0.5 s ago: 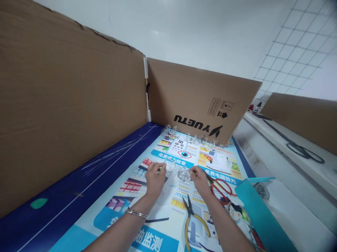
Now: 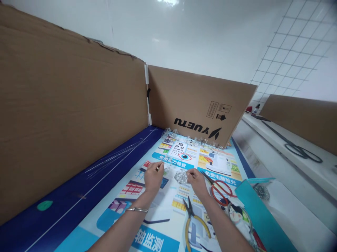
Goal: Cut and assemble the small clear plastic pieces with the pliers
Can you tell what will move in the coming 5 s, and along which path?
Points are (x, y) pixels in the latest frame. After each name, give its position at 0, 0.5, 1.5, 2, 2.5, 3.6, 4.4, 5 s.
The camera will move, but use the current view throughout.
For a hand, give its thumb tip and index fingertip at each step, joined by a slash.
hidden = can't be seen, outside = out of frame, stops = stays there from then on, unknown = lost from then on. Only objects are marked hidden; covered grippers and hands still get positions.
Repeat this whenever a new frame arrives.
small clear beaded wire ornament: (170, 171) (176, 172) (179, 173) (180, 174) (180, 176) (180, 175) (179, 176) (180, 178)
left hand: (162, 165)/(164, 163) (168, 173)/(169, 172) (176, 176)/(180, 176) (177, 177)/(181, 176) (177, 180)/(182, 177) (177, 178)/(180, 177) stops
right hand: (187, 174)/(187, 170) (189, 172)/(189, 169) (181, 179)/(178, 178) (182, 179)/(179, 179) stops

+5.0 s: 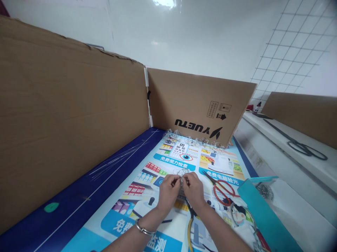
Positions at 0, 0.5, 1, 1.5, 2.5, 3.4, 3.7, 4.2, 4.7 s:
small clear beaded wire ornament: (182, 178) (180, 179) (181, 179) (181, 178) (179, 178) (181, 182) (180, 183) (180, 178) (174, 191)
left hand: (178, 179)/(181, 179) (178, 182)/(183, 178) (178, 185)/(184, 183) (178, 181)/(181, 180) (176, 181)/(179, 181) (180, 182)/(181, 185) (180, 184)/(180, 190) (176, 178)/(179, 174) (177, 177)/(180, 177)
right hand: (185, 179)/(183, 179) (185, 179)/(181, 177) (185, 181)/(182, 181) (185, 181)/(183, 182) (184, 182)/(180, 180) (185, 183)/(182, 184) (185, 184)/(182, 184) (182, 186)/(180, 186) (180, 186)/(179, 188)

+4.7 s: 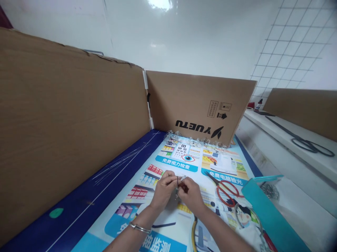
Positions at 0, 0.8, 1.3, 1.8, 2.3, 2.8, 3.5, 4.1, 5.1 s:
small clear beaded wire ornament: (177, 193) (182, 193) (179, 181) (181, 180) (182, 186) (182, 180) (181, 182) (180, 188) (179, 196)
left hand: (179, 179)/(182, 178) (178, 185)/(181, 188) (175, 184)/(178, 186) (177, 186)/(181, 187) (178, 182)/(182, 184) stops
right hand: (182, 188)/(182, 190) (185, 183)/(184, 186) (184, 185)/(182, 186) (186, 186)/(184, 187) (185, 184)/(184, 185) (183, 187)/(183, 186) (184, 186)/(182, 181) (184, 185)/(180, 186) (182, 185)/(184, 190)

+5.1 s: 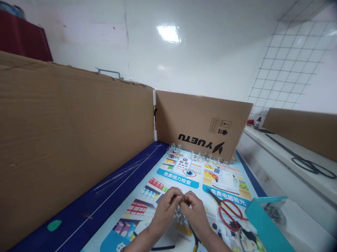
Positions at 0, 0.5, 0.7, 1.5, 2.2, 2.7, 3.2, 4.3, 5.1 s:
small clear beaded wire ornament: (180, 213) (181, 212) (179, 210) (178, 198) stops
left hand: (180, 195)/(182, 200) (179, 195)/(181, 199) (179, 195)/(179, 201) (189, 214)/(190, 220) (192, 222)/(193, 228) (178, 203)/(179, 205) (175, 196)/(174, 206) (177, 199)/(176, 203) (177, 198)/(177, 204)

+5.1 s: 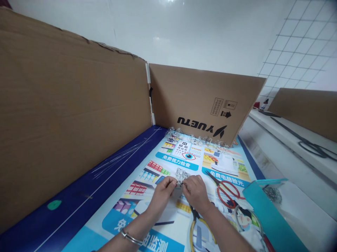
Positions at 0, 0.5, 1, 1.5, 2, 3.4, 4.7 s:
left hand: (176, 181)/(177, 186) (175, 179)/(176, 184) (175, 179)/(175, 180) (179, 181)/(177, 178) (176, 180)/(179, 178) (175, 180)/(175, 185) (177, 189)/(179, 188)
right hand: (186, 184)/(183, 184) (186, 185)/(183, 186) (190, 180)/(189, 180) (186, 185)/(184, 186) stops

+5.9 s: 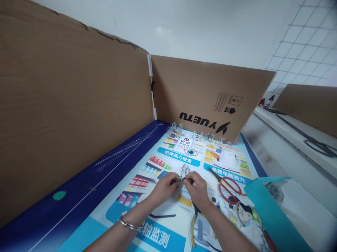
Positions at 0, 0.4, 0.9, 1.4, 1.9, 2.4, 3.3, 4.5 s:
left hand: (176, 184)/(179, 183) (175, 182)/(178, 181) (176, 183)/(178, 182) (179, 183)/(181, 183) (180, 181)/(181, 181) (177, 178)/(178, 178) (178, 176)/(177, 179) (180, 179)/(179, 178)
right hand: (188, 181)/(187, 182) (184, 184)/(183, 185) (183, 185)/(181, 185) (189, 177)/(188, 177) (191, 176)/(188, 175) (187, 179)/(185, 180) (186, 182)/(183, 183) (193, 177)/(193, 178)

